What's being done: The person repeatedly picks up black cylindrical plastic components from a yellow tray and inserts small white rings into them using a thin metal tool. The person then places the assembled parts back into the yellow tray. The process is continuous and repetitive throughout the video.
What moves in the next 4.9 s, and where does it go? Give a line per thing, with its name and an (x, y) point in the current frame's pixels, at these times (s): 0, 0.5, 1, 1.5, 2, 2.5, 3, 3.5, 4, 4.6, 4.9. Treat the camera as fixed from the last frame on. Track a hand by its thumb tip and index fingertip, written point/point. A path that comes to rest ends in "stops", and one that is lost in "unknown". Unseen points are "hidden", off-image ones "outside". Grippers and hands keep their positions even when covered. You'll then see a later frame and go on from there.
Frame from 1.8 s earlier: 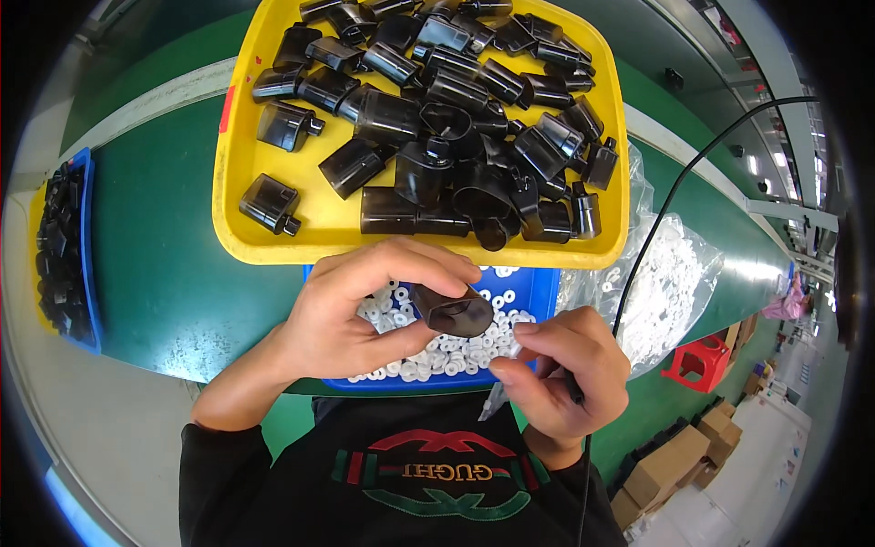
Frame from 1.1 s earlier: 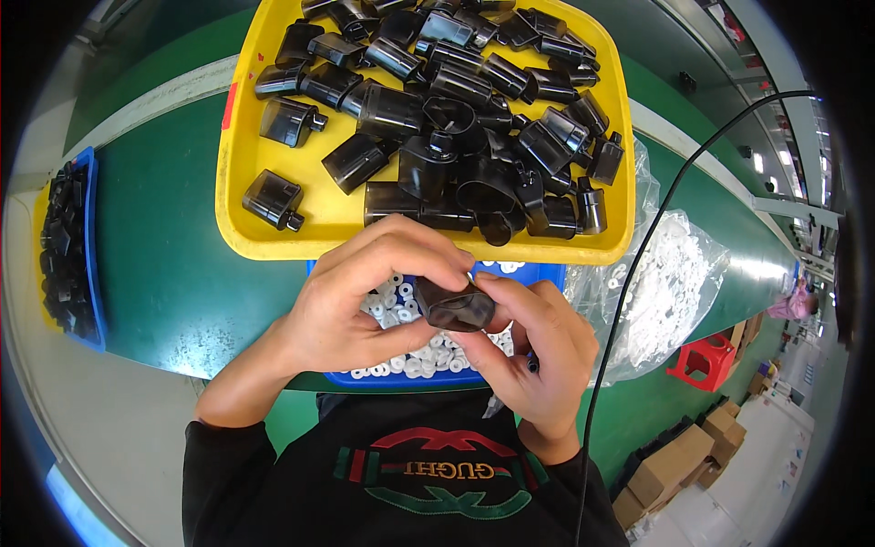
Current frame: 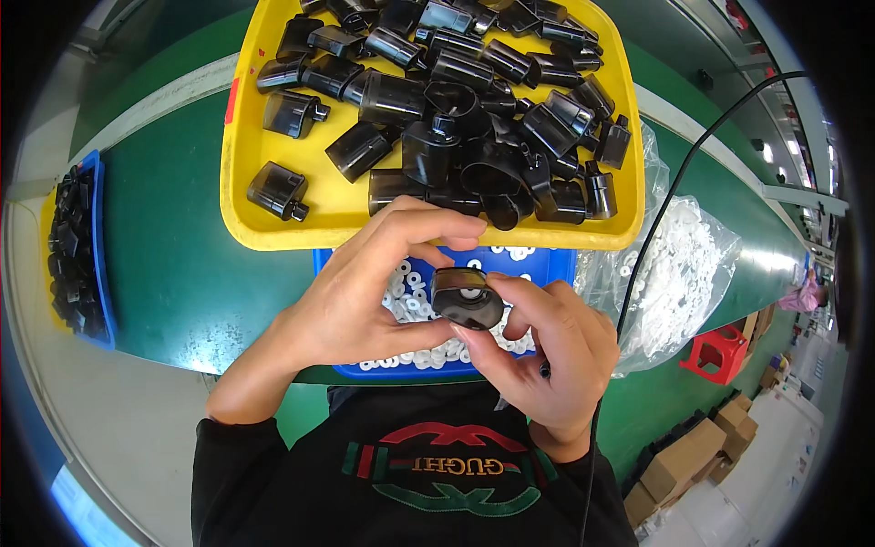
black plastic shell: (466, 298) (431, 340) (431, 328) (432, 333) (410, 325) (362, 309) (338, 295) outside outside outside outside
black plastic shell: (278, 190) (278, 190) (278, 190) (278, 190) (278, 190) (278, 190) (278, 190) (278, 190) (278, 190) (281, 190) (314, 194)
thin black rod tool: (544, 368) (557, 390) (489, 340) (462, 332) (531, 347) (593, 360) (578, 311) (550, 296) (544, 289) (550, 294) (547, 295)
small white ring: (469, 291) hidden hidden hidden hidden (369, 300) (327, 269) hidden hidden hidden hidden
left hand: (456, 342)/(472, 225) (454, 332)/(469, 305) (449, 345)/(451, 311) (450, 345)/(452, 316) (441, 346)/(434, 309) (393, 301)/(377, 294) (378, 303)/(359, 270) outside outside (280, 207)/(269, 168) (326, 221)/(303, 174)
right hand: (469, 325)/(498, 276) (487, 376)/(494, 334) (525, 446)/(579, 450) (507, 475)/(525, 432) (438, 420)/(493, 403) (604, 454)/(609, 456) (490, 288)/(491, 254) (470, 279)/(476, 246) (463, 273)/(470, 249) (450, 311)/(447, 293) (438, 316)/(444, 305)

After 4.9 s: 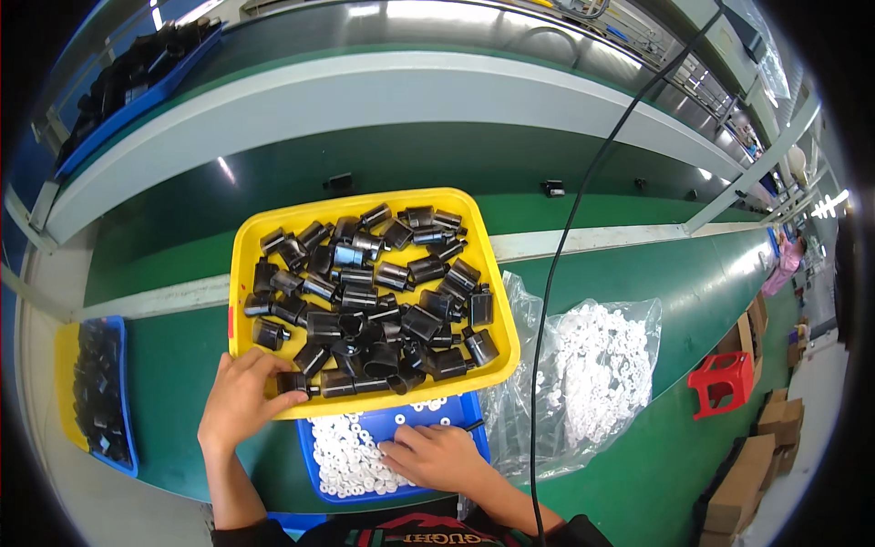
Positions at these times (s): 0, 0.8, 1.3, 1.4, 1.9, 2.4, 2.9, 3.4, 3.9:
black plastic shell: (290, 384) (322, 394) (320, 397) (333, 405) (394, 451) (396, 448) (397, 440) (406, 439) (384, 464)
thin black rod tool: (473, 427) (443, 449) (492, 422) (488, 420) (449, 486) (443, 481) (426, 468) (431, 478) (436, 490)
left hand: (300, 400)/(282, 371) (333, 415)/(312, 365) (333, 420)/(322, 386) (336, 421)/(328, 396) (386, 466)/(385, 425) (390, 462)/(390, 422) (386, 455)/(375, 417) (348, 448)/(328, 436) (386, 494)/(401, 432)
right hand: (392, 458)/(394, 449) (432, 433)/(413, 424) (412, 427)/(415, 413) (412, 427)/(411, 414) (415, 466)/(409, 449) (408, 464)/(408, 440) (391, 465)/(405, 418) (404, 455)/(409, 415) (413, 474)/(392, 440)

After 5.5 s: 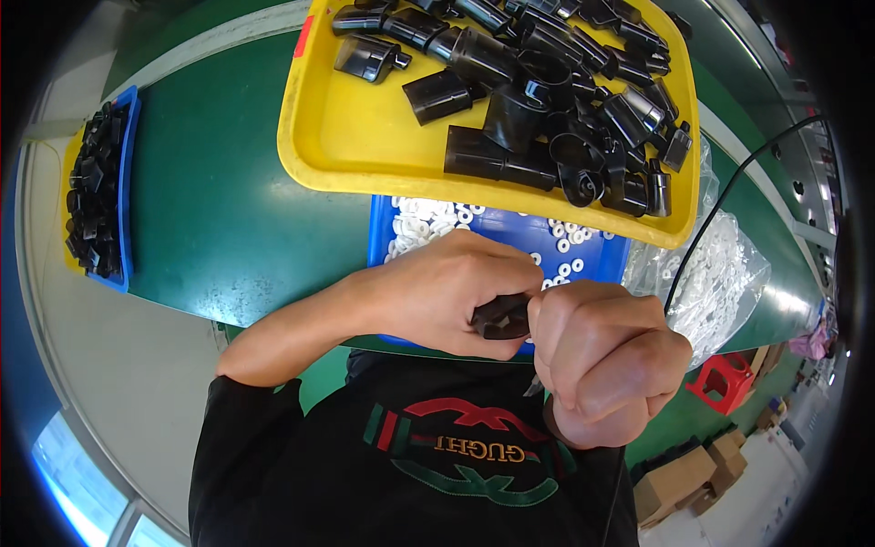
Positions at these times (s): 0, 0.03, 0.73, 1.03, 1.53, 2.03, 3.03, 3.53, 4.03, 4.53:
black plastic shell: (502, 317) (500, 317) (487, 312) (458, 286) outside outside outside outside hidden hidden
black plastic shell: hidden hidden hidden hidden hidden hidden outside (525, 265) (535, 245) (553, 271)
thin black rod tool: hidden hidden (565, 363) (607, 322) (639, 286) (628, 278) (625, 269) (638, 274) (623, 370) (604, 351)
left hand: (513, 345)/(514, 307) (512, 346)/(513, 309) (483, 332)/(483, 313) (458, 303)/(455, 285) outside outside outside (491, 304)/(549, 249) (510, 268)/(538, 223) (527, 293)/(566, 232)
right hand: (544, 402)/(581, 410) (544, 405)/(581, 410) (592, 419)/(601, 417) (594, 309)/(588, 294) (547, 256)/(564, 241) (541, 258)/(554, 256) (545, 263)/(552, 257) (554, 280)/(563, 274) (547, 313)/(582, 292) (529, 299)/(586, 257)

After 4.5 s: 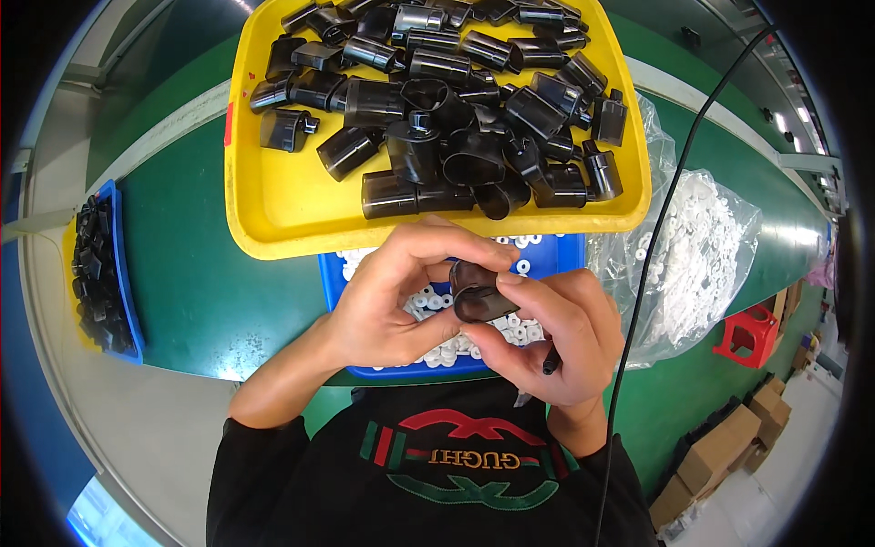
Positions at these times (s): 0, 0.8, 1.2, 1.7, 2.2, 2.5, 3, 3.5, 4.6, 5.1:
black plastic shell: (483, 291) (490, 313) (492, 302) (489, 316) (479, 314) (456, 317) (453, 310) (459, 324) (448, 308) (408, 327)
thin black rod tool: (551, 361) (535, 356) (550, 346) (590, 379) (559, 470) (555, 455) (569, 363) (495, 325) (512, 354) (575, 302)
small white ring: hidden hidden (487, 295) (479, 304) (472, 301) (463, 303) (447, 307) hidden hidden hidden
left hand: (469, 315)/(480, 251) (483, 344)/(481, 227) (485, 346)/(497, 234) (483, 333)/(507, 274) (486, 331)/(499, 276) (480, 334)/(466, 294) (481, 324)/(462, 284) (483, 337)/(483, 303) (464, 327)/(467, 297) (442, 316)/(437, 304)
right hand: (471, 321)/(502, 273) (464, 339)/(489, 269) (480, 329)/(500, 265) (559, 464)/(576, 437) unknown

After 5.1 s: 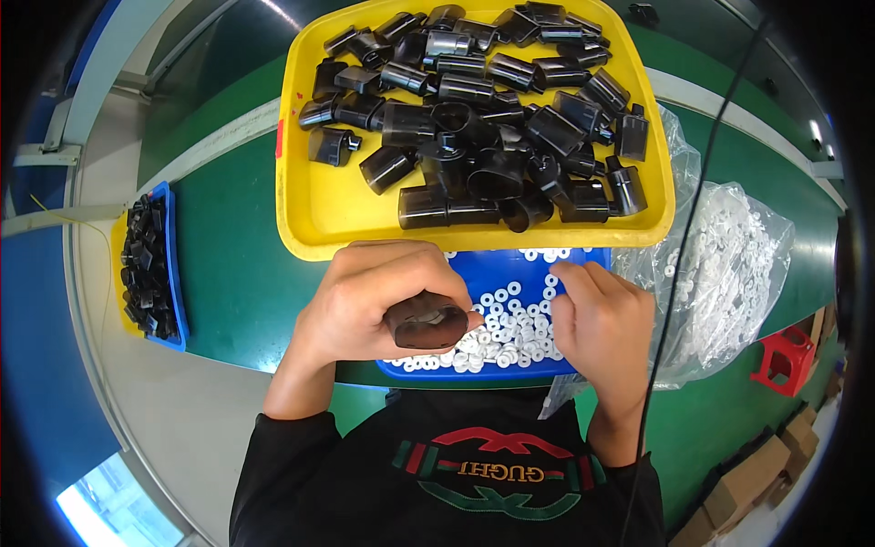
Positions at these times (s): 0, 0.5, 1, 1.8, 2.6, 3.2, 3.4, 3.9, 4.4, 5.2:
black plastic shell: (427, 321) outside outside outside stops
black plastic shell: (331, 146) (331, 146) (331, 146) (355, 144) (321, 184) (343, 208) (341, 203) (470, 344) (468, 337) (471, 334)
thin black rod tool: (596, 314) (628, 295) (622, 290) (617, 288) (629, 293) (630, 291) (632, 290) (633, 289) (578, 326) (532, 377)
left hand: (467, 321)/(460, 307) (418, 51)/(387, 24) outside (366, 160)/(366, 128) (328, 198)/(320, 151) (353, 225)/(350, 176) (353, 220)/(338, 172) (463, 393)/(487, 320) (489, 382)/(472, 334) (503, 352)/(476, 316)
right hand: (564, 292)/(565, 277) (540, 273)/(544, 260) (539, 275)/(542, 257) (534, 280)/(538, 266) (536, 276)/(535, 254) (536, 274)/(539, 255) (543, 276)/(543, 262) (545, 298)/(546, 282) (557, 294)/(558, 280) (482, 363)/(494, 317)

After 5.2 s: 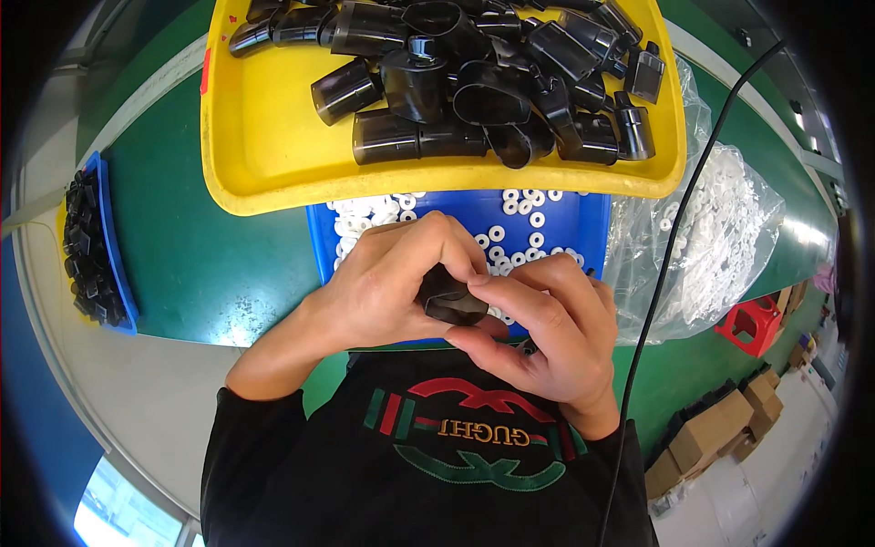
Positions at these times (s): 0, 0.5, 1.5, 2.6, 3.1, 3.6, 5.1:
black plastic shell: (451, 297) (520, 345) (499, 316) (447, 312) (448, 301) (447, 307) outside
thin black rod tool: (528, 347) (612, 389) (578, 372) (559, 374) (466, 324) (448, 322) (620, 244)
left hand: (486, 311)/(456, 273) (481, 330)/(512, 223) (490, 337)/(517, 240) (468, 314)/(456, 301) (466, 321)/(464, 285) (469, 324)/(465, 293) outside
right hand: (463, 328)/(482, 277) (516, 355)/(559, 321) (498, 337)/(529, 301) (701, 522)/(697, 490) (516, 481)/(557, 446) (475, 443)/(528, 426) (526, 237)/(530, 226)

